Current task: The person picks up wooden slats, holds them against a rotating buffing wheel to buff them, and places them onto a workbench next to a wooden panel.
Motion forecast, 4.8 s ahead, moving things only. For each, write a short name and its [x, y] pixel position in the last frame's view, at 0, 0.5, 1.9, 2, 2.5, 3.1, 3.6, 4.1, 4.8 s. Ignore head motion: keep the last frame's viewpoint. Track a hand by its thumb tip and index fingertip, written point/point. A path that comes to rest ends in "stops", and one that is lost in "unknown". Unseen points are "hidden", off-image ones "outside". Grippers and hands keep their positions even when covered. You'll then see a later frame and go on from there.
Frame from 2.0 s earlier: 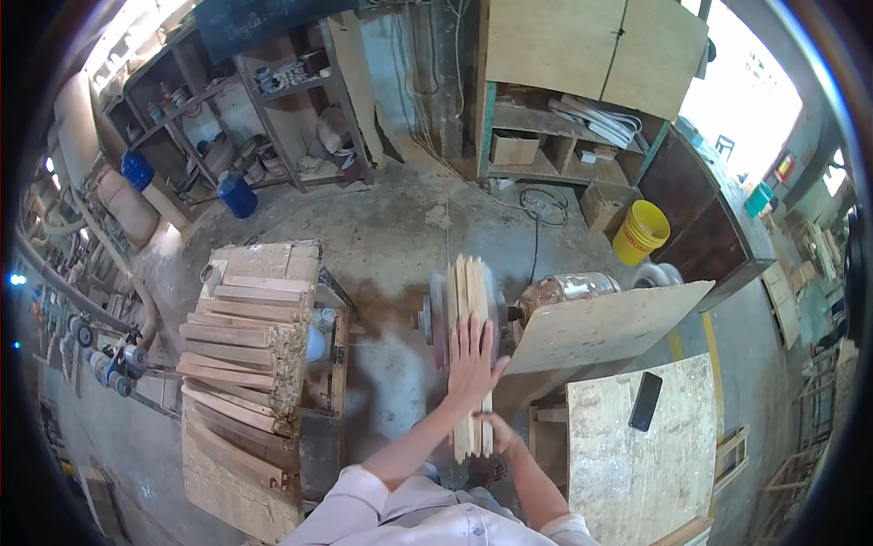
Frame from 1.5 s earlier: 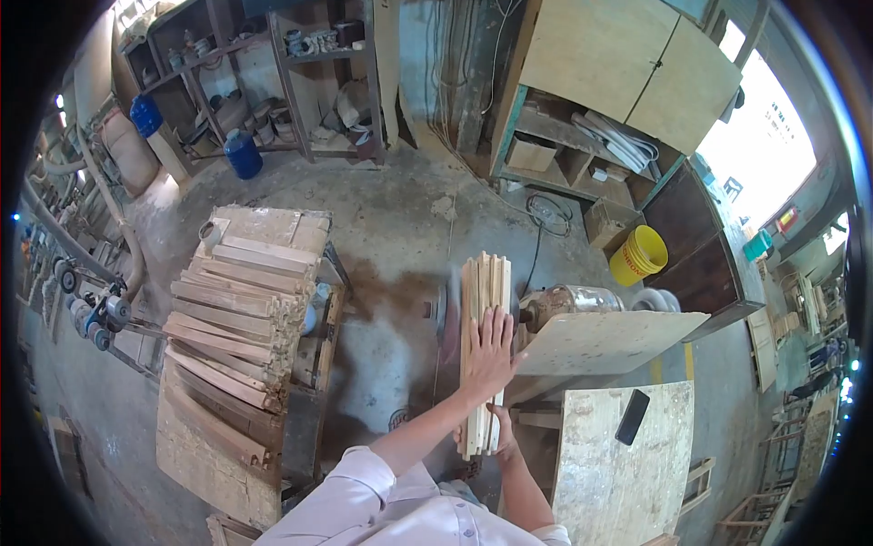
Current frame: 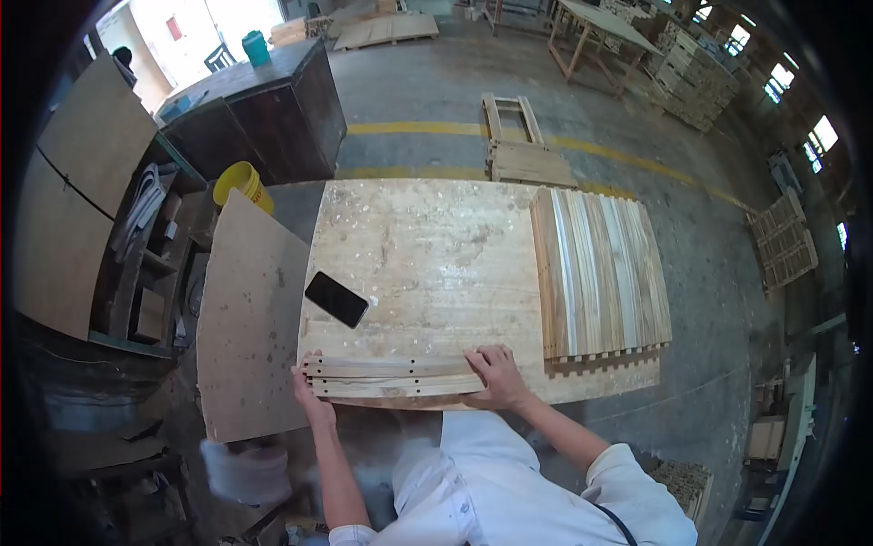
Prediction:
bundle of wooden slats: [393, 377] [394, 376] [412, 376] [412, 375] [432, 346] [541, 277] [554, 268] stops
left hand: [294, 366]/[307, 350] [297, 367]/[310, 350] [300, 402]/[298, 387] [308, 409]/[308, 395] [439, 372]/[433, 357] [533, 273]/[530, 283] [548, 274]/[543, 286] stops
right hand: [467, 396]/[468, 353] [485, 374]/[509, 341] [431, 401]/[425, 354] [423, 394]/[414, 356] [437, 369]/[443, 340] [591, 388]/[592, 390] [608, 366]/[607, 372] stops

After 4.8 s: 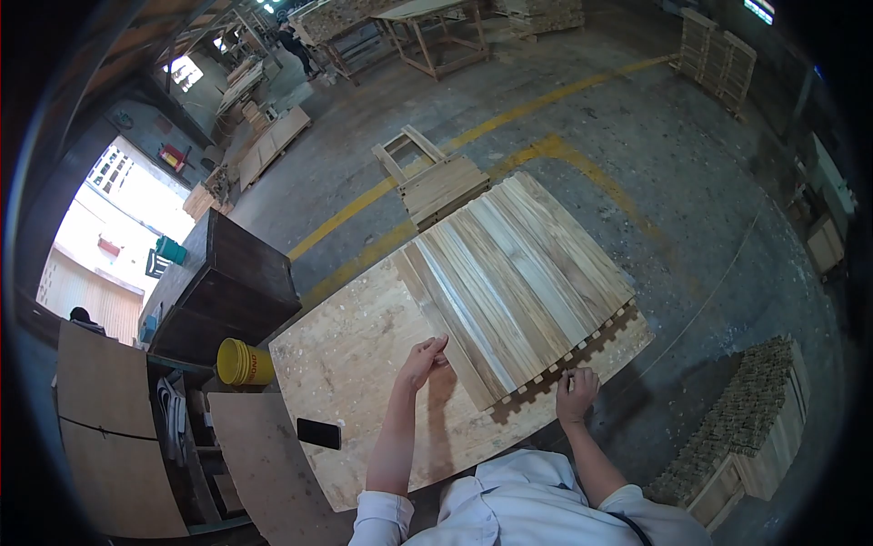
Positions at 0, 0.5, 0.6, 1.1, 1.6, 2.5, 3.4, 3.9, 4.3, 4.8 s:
left hand: [441, 334]/[448, 346] [444, 334]/[453, 344] [446, 335]/[449, 338] [447, 393]/[447, 382] outside outside outside outside outside outside
right hand: [565, 373]/[571, 375] [565, 373]/[570, 375] [565, 374]/[570, 376] [544, 414]/[551, 410] outside unknown

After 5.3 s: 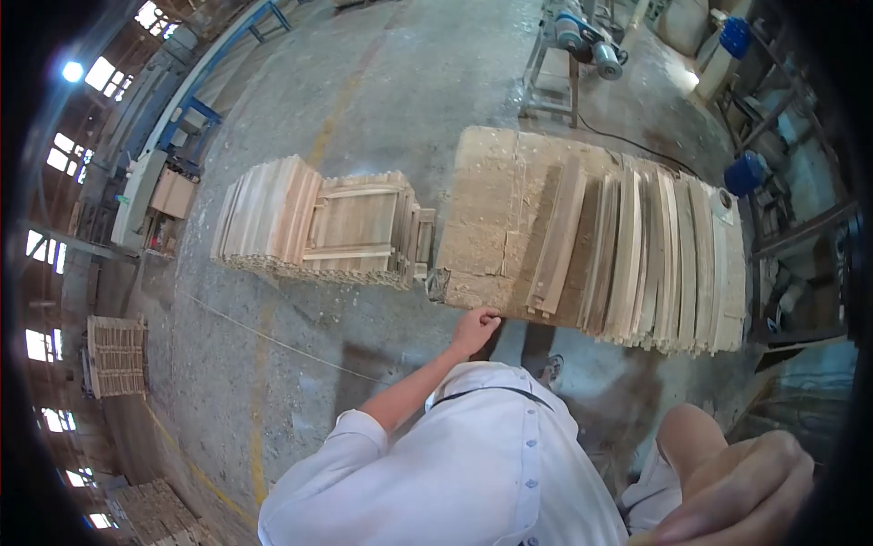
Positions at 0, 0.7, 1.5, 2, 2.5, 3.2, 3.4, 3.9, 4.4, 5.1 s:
bundle of wooden slats: [557, 235] [557, 235] [564, 234] [559, 236] [553, 239] [551, 240] [553, 239] [552, 240] [543, 245] [543, 247]
left hand: [499, 321]/[496, 315] [509, 326]/[505, 317] [560, 312]/[551, 266] [537, 295]/[526, 262] [513, 310]/[508, 294] [500, 314]/[491, 307] [536, 314]/[521, 304] [536, 312]/[525, 310] [523, 320]/[523, 330] [524, 294]/[514, 288]
right hand: outside [696, 502]/[677, 482] [752, 404]/[751, 380] [564, 347]/[564, 344] [539, 310]/[561, 308] [553, 316]/[560, 323] [564, 323]/[563, 329] [562, 330]/[570, 335] [552, 334]/[560, 337] [631, 313]/[638, 312]

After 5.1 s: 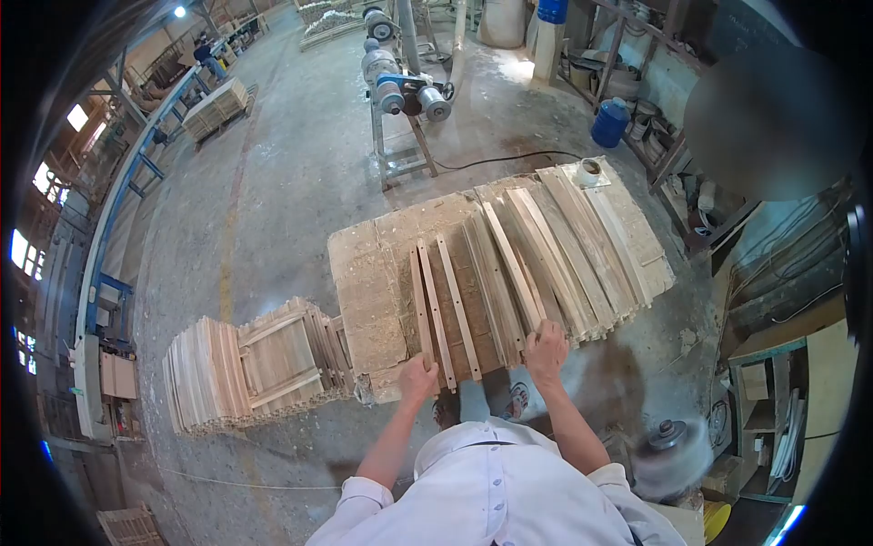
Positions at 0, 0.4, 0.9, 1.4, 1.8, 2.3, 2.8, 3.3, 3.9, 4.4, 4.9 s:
bundle of wooden slats: [435, 314] [437, 308] [428, 317] [432, 317] [437, 310] [431, 312] [375, 268] [327, 270] [616, 400] [672, 489] [660, 493]
left hand: [436, 364]/[424, 364] [462, 342]/[455, 340] [419, 344]/[413, 348] [435, 328]/[426, 327] [466, 316]/[452, 321] [450, 317]/[420, 295] [394, 284]/[345, 253] [357, 301]/[314, 282] [612, 432]/[610, 389] [676, 504]/[702, 465] [659, 479]/[643, 500]
right hand: [535, 333]/[541, 328] [504, 347]/[492, 359] [482, 376]/[482, 383] [520, 411]/[525, 412] [541, 419]/[545, 420] [534, 410]/[538, 410] [516, 450]/[523, 452] [486, 441]/[492, 441] [551, 470]/[559, 448] [623, 513]/[616, 501] [618, 528]/[605, 510]

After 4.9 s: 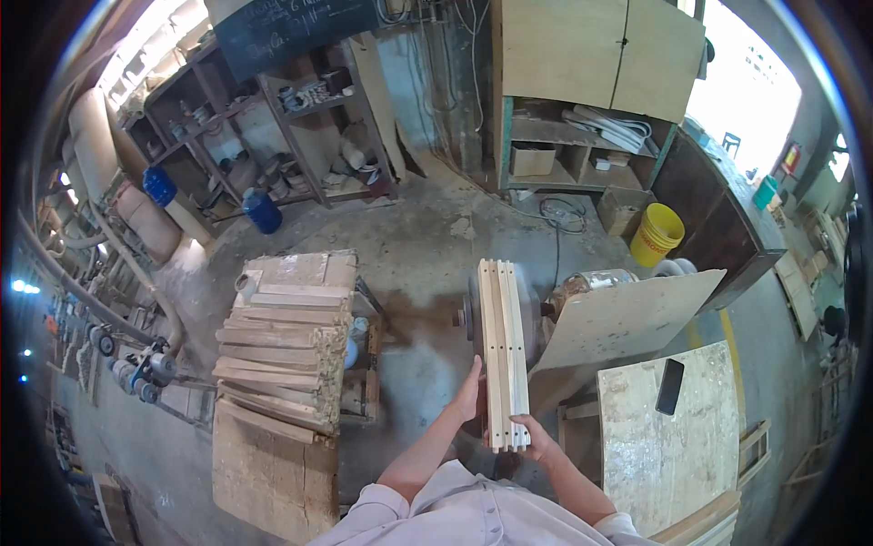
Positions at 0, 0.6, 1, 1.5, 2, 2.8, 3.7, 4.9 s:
bundle of wooden slats: [503, 355] [506, 349] [509, 341] [505, 331] [499, 351] [512, 348] [507, 341] [510, 371]
left hand: [481, 356]/[510, 372] [526, 368]/[490, 351] [535, 337]/[520, 302] [522, 312]/[510, 279] [517, 336]/[509, 301] [545, 316]/[526, 285] [530, 312]/[511, 285] [535, 356]/[518, 328]
right hand: [513, 417]/[489, 422] [499, 416]/[498, 404] [518, 393]/[498, 396] [513, 378]/[501, 380] [507, 403]/[494, 407] [536, 386]/[494, 396] [516, 384]/[499, 392] [520, 430]/[511, 430]

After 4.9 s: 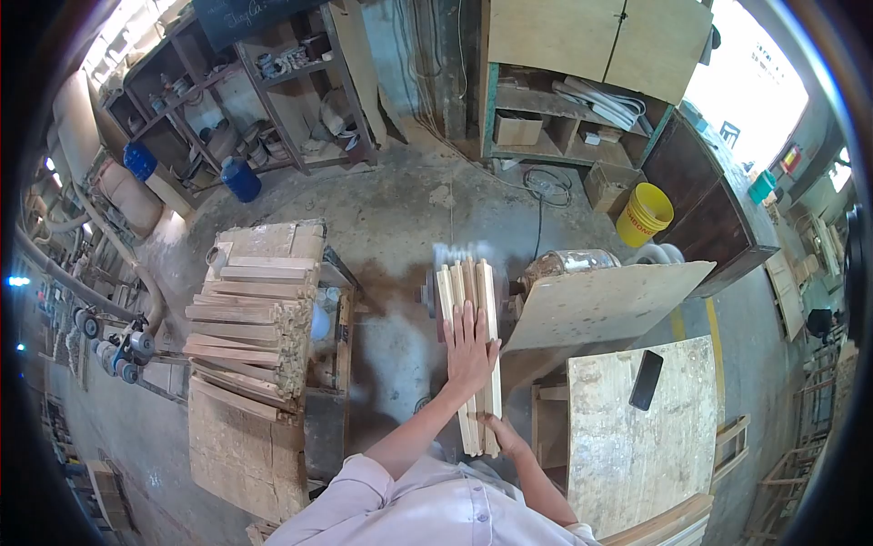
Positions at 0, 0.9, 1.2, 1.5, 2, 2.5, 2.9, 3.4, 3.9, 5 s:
bundle of wooden slats: [471, 355] [471, 334] [474, 363] [470, 326] [464, 351] [459, 309] [460, 332] [463, 352] [471, 322] [543, 403]
left hand: [497, 342]/[479, 310] [513, 311]/[494, 265] [516, 345]/[495, 300] [507, 301]/[480, 264] [498, 334]/[472, 299] [493, 280]/[467, 250] unknown
right hand: [481, 417]/[473, 416] [498, 385]/[451, 394] [497, 419]/[456, 425] [484, 378]/[452, 386] [474, 411]/[460, 412] [470, 356]/[458, 358] [469, 385]/[454, 388] [472, 410]/[457, 414] [487, 367]/[451, 370] [641, 424]/[579, 421]

